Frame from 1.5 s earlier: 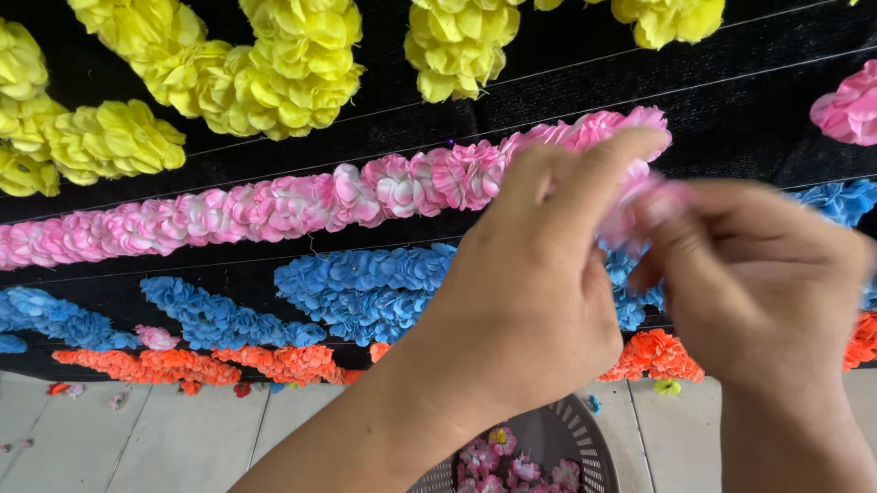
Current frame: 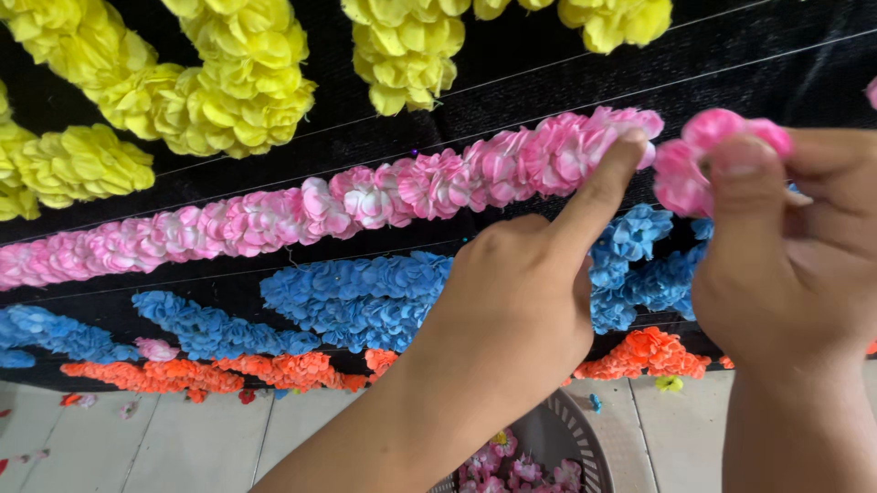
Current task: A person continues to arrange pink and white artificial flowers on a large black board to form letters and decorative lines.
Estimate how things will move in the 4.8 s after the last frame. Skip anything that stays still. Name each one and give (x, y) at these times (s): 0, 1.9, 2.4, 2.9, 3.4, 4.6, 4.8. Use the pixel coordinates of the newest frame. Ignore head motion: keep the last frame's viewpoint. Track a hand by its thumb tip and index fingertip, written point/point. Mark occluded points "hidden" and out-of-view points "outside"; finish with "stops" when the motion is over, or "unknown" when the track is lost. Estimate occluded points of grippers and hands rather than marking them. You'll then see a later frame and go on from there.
brown perforated plastic basket: (532, 452) (487, 438) (683, 441) (756, 449) stops
bright pink artificial flower: (713, 157) hidden hidden (654, 156) stops
bunch of pink and white flowers: hidden hidden hidden (794, 363) (700, 367) (630, 278) (633, 258)
pink and white artificial flower: hidden hidden hidden hidden (746, 292) (743, 147) (723, 142)
left hand: (566, 287)/(636, 150) (474, 475)/(531, 446) (620, 444)/(621, 429) (799, 292)/(817, 314) (730, 318)/(730, 288) (693, 280)/(676, 233) (695, 260)/(659, 238)

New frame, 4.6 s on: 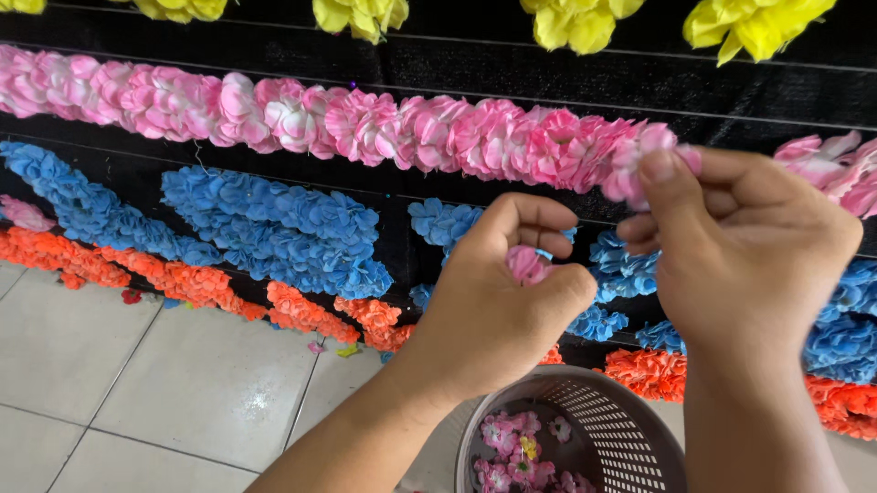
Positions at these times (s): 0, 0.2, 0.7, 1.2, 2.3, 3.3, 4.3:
bunch of pink and white flowers: (528, 264) (531, 242) (578, 270) hidden hidden (622, 282) (620, 246)
pink and white artificial flower: (647, 162) (633, 151) stops
pink and white artificial flower: hidden (558, 232) (680, 143) (672, 160) stops
pink and white artificial flower: hidden hidden hidden (713, 211) (706, 166) (689, 156) (730, 168)
left hand: (576, 279)/(579, 237) (580, 258)/(559, 231) (570, 306)/(604, 258) (584, 266)/(624, 193) (649, 281)/(700, 191) (622, 290)/(617, 300) (627, 271)/(667, 220)
right hand: (650, 152)/(661, 167) (631, 176)/(653, 205) (670, 126)/(685, 168) (723, 210)/(724, 222) (714, 255)/(709, 305) (689, 164)/(686, 214) (739, 190)/(741, 241)

